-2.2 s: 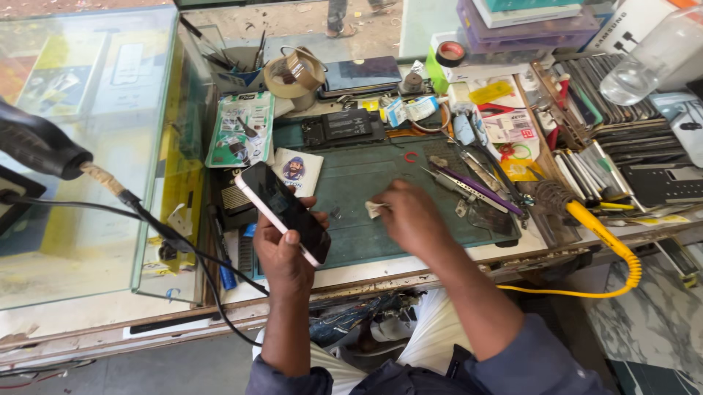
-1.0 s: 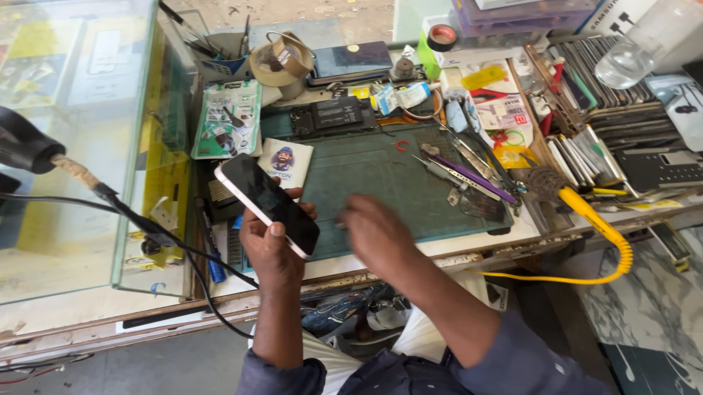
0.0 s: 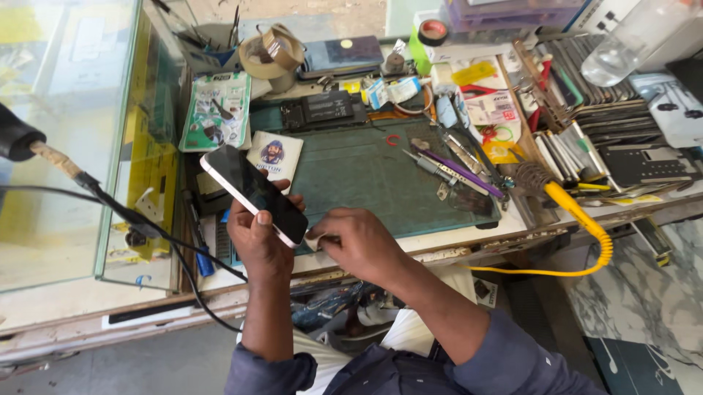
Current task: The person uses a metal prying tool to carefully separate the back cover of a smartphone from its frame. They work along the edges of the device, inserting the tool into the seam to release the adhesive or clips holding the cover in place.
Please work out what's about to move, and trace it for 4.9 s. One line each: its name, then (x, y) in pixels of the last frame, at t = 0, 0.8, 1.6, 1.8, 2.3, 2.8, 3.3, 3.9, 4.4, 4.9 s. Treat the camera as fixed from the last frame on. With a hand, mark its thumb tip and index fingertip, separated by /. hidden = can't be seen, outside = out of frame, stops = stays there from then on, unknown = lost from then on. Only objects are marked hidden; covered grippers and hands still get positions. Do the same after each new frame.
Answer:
pale pink smartphone: (255, 195) (259, 194) (264, 196) (265, 196) (266, 197) (270, 198) (275, 199) (289, 186) (388, 189) (392, 200)
small crumpled white cloth: (315, 240) (427, 197) (368, 167) (337, 193) (336, 157) (312, 176) (311, 135) (179, 104) stops
left hand: (265, 214)/(261, 175) (270, 210)/(267, 175) (274, 216)/(269, 177) (275, 214)/(271, 177) (275, 215)/(272, 182) (280, 218)/(273, 179) (287, 216)/(280, 183) (308, 200)/(291, 171) (386, 224)/(379, 167) (388, 227)/(396, 180)
right hand: (330, 242)/(321, 236) (432, 199)/(425, 188) (371, 176)/(372, 172) (348, 206)/(342, 203) (335, 171)/(332, 169) (317, 173)/(318, 171) (306, 143)/(304, 135) (443, 159)/(442, 146) (467, 171)/(469, 162) (471, 167)/(470, 159)

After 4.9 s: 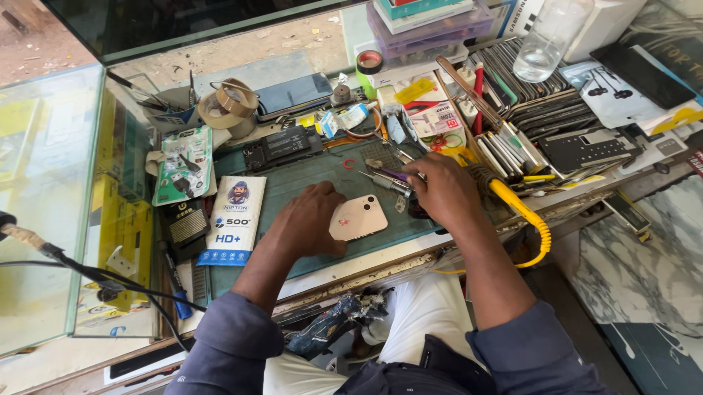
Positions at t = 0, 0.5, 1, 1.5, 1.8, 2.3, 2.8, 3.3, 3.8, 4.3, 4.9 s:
thin metal prying tool: hidden hidden (401, 117) (376, 224) (373, 226) (369, 229) (367, 231) (365, 233) (339, 234) (333, 234) (326, 234)
left hand: (340, 247)/(343, 202) (340, 247)/(344, 202) (322, 253)/(303, 196) (327, 253)/(300, 203) (329, 251)/(296, 202) (329, 253)/(295, 201) (325, 254)/(304, 210) (324, 256)/(297, 209) (320, 264)/(273, 207) (315, 262)/(272, 204) (315, 260)/(279, 221)
right hand: (411, 178)/(409, 171) (405, 156)/(405, 148) (391, 136)/(383, 118) (385, 232)/(380, 220) (380, 233)/(377, 223) (375, 238)/(372, 227) (373, 241)/(369, 230) (372, 241)/(369, 231) (345, 240)/(338, 231) (338, 241)/(330, 230) (331, 240)/(321, 230)

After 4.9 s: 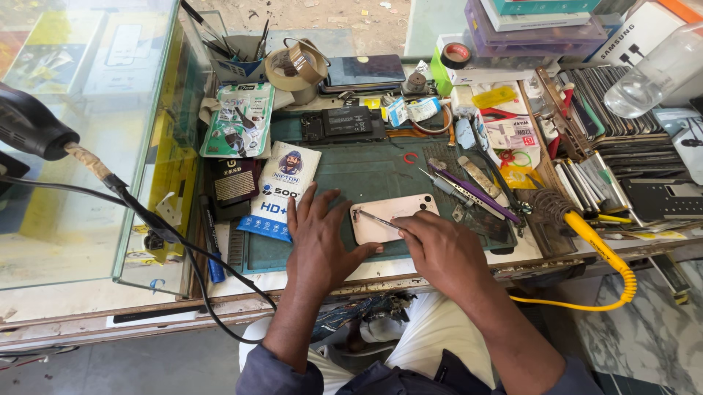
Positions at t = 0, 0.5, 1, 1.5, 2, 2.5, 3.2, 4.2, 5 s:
thin metal prying tool: (400, 228) (397, 228) (397, 228) (394, 234) (393, 233) (396, 234) (396, 234) (394, 233) (424, 225)
left hand: (379, 251)/(348, 203) (377, 249)/(348, 205) (377, 249)/(348, 208) (374, 248)/(350, 206) (375, 253)/(350, 205) (384, 247)/(361, 200) (385, 247)/(364, 202) (385, 250)/(363, 201) (389, 254)/(353, 186)
right hand: (404, 235)/(395, 223) (399, 233)/(390, 222) (399, 231)/(390, 221) (396, 241)/(387, 226) (393, 241)/(383, 223) (398, 240)/(388, 223) (393, 243)/(389, 225) (397, 240)/(390, 225) (408, 223)/(412, 221)

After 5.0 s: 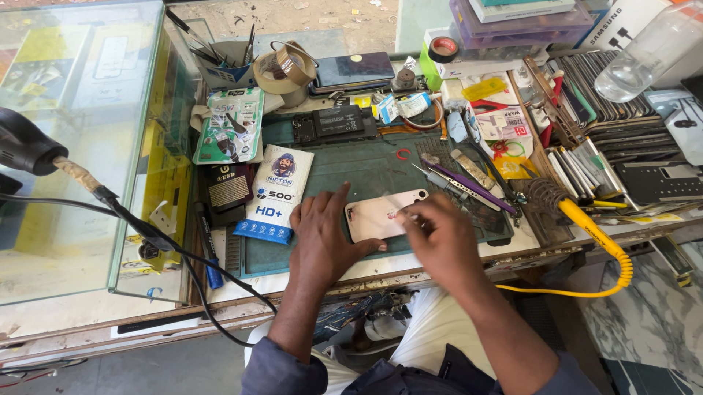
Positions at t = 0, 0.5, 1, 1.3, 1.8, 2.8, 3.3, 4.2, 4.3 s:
thin metal prying tool: (417, 221) (405, 194) (404, 203) (400, 217) (387, 248) (390, 244) (385, 250) (404, 234) (407, 230)
left hand: (383, 251)/(345, 185) (385, 247)/(348, 197) (384, 248)/(349, 200) (383, 248)/(350, 201) (370, 243)/(349, 203) (366, 238)/(350, 204) (366, 238)/(349, 204) (378, 241)/(350, 202) (382, 243)/(350, 201)
right hand: (401, 220)/(405, 218) (406, 188)/(398, 194) (392, 201)/(386, 201) (385, 214)/(381, 212) (372, 244)/(375, 236) (374, 241)/(378, 231) (368, 244)/(374, 236) (386, 228)/(384, 218) (388, 223)/(384, 216)

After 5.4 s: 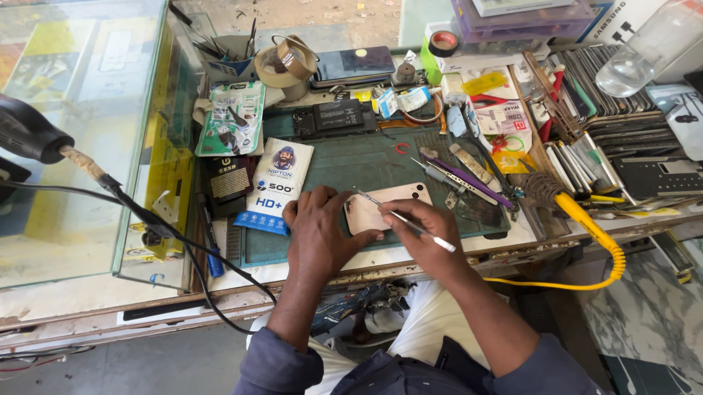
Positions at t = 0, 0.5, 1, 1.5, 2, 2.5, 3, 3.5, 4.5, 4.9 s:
thin metal prying tool: (403, 219) (397, 189) (362, 158) (349, 156) (343, 164) (345, 164) (347, 165) (358, 159) (359, 155) (404, 249)
left hand: (380, 239)/(349, 194) (382, 240)/(350, 194) (382, 242)/(349, 194) (381, 241)/(347, 199) (381, 241)/(348, 201) (382, 243)/(347, 198) (381, 244)/(348, 197) (383, 244)/(346, 196) (382, 245)/(344, 189) (286, 221)/(304, 171)
right hand: (389, 219)/(386, 208) (396, 186)/(391, 187) (356, 170)/(356, 174) (344, 172)/(348, 177) (341, 177)/(346, 184) (341, 177)/(349, 185) (344, 178)/(350, 186) (352, 170)/(351, 177) (352, 172)/(352, 175) (378, 234)/(384, 229)

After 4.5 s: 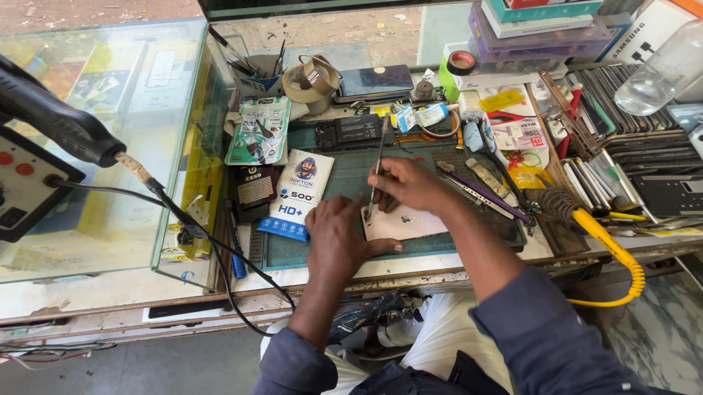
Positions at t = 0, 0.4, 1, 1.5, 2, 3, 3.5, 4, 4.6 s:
thin metal prying tool: (378, 166) (420, 255) (404, 261) (395, 194) (395, 173) (415, 195) (417, 199) (416, 207) (417, 211)
left hand: (398, 252)/(363, 197) (310, 223)/(327, 178) (307, 216)/(328, 183) (390, 245)/(352, 187) (397, 251)/(362, 202) (398, 249)/(366, 208) (381, 220)/(376, 215) (407, 240)/(370, 189) (406, 235)/(369, 193)
right hand: (371, 181)/(370, 184) (395, 240)/(401, 236) (385, 248)/(391, 242) (397, 189)/(393, 194) (377, 186)/(379, 188) (391, 208)/(391, 207) (415, 199)/(412, 190) (429, 209)/(431, 201) (425, 213)/(431, 206)

